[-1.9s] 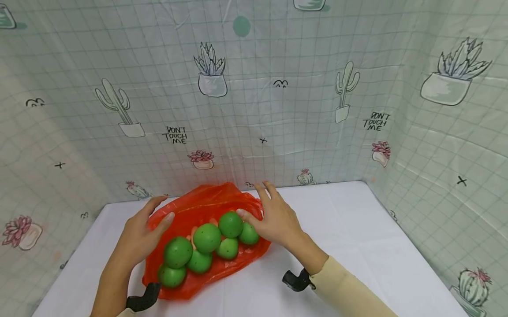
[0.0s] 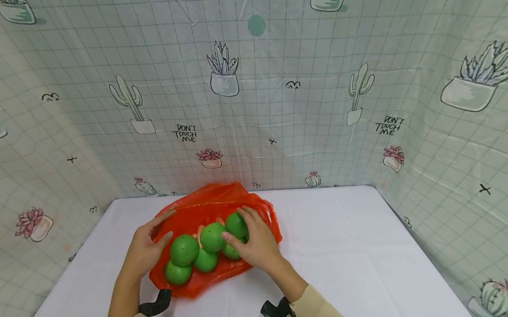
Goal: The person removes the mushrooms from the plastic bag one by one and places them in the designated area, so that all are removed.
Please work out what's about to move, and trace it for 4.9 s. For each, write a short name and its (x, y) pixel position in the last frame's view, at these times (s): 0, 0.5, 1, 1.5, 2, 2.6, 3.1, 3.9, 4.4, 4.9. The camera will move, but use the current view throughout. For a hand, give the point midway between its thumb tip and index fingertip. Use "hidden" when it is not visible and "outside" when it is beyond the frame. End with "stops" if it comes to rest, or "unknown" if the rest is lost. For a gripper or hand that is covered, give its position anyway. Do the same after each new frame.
green-capped toy mushroom: (237, 225) (238, 224) (238, 224) (238, 223) (239, 218) (246, 208) (273, 190) (291, 200) (288, 210) (290, 212)
right hand: (233, 219) (236, 220) (239, 219) (240, 219) (243, 214) (251, 205) (278, 190) (296, 201) (293, 210) (294, 213)

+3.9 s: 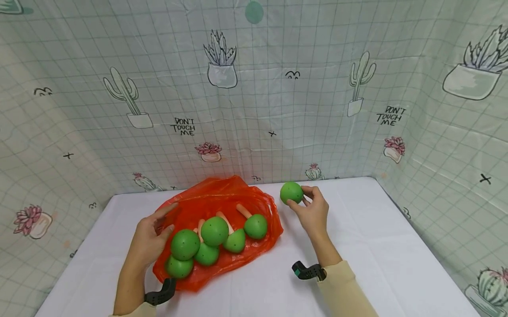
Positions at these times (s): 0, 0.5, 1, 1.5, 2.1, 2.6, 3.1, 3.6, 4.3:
green-capped toy mushroom: (291, 194) (288, 203) stops
right hand: (296, 194) (293, 203) (294, 206) (294, 202) (295, 194) (283, 191) (262, 197) (239, 210) (217, 223)

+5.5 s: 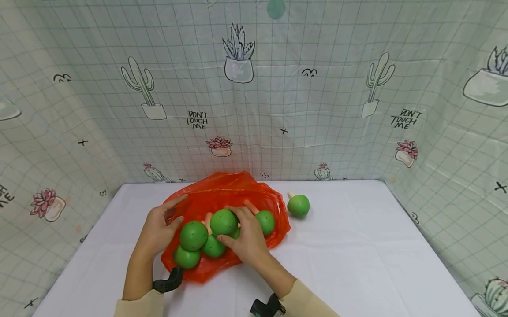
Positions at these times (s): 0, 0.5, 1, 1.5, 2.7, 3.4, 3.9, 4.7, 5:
green-capped toy mushroom: (224, 223) (229, 218) (242, 207) (290, 183) (324, 190) (327, 199) (326, 206) stops
right hand: (226, 221) (231, 216) (244, 205) (290, 182) (324, 188) (328, 198) (326, 205) stops

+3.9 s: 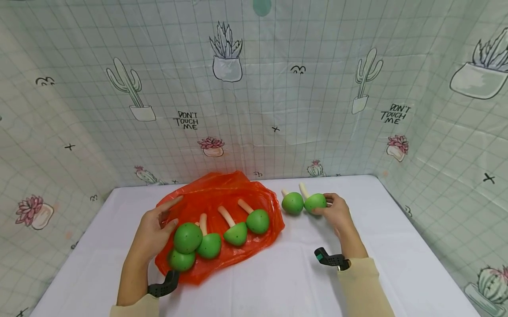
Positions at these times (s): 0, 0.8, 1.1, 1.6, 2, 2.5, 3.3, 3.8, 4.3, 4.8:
right hand: (319, 202) (320, 201) (322, 199) (323, 192) (317, 185) (296, 185) (254, 192) (219, 206) (197, 222) (190, 229)

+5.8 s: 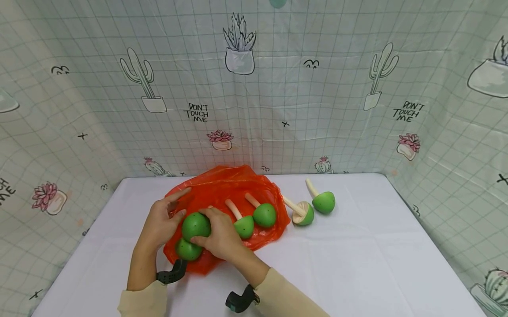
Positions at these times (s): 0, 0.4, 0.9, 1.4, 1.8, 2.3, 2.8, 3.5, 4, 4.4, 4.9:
green-capped toy mushroom: (196, 227) (200, 225) (208, 215) (225, 203) (247, 189) (286, 175) (319, 166) (343, 177) (346, 182) (348, 189) (352, 202)
right hand: (199, 223) (202, 219) (212, 210) (229, 199) (252, 188) (290, 175) (322, 167) (348, 175) (350, 180) (351, 186) (354, 202)

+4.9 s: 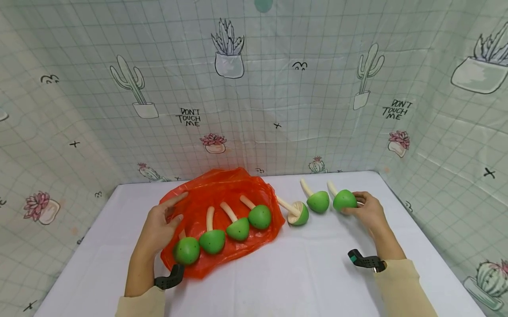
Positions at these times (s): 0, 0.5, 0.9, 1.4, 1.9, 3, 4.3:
right hand: (347, 200) (344, 201) (344, 201) (348, 196) (346, 183) (300, 180) (245, 212)

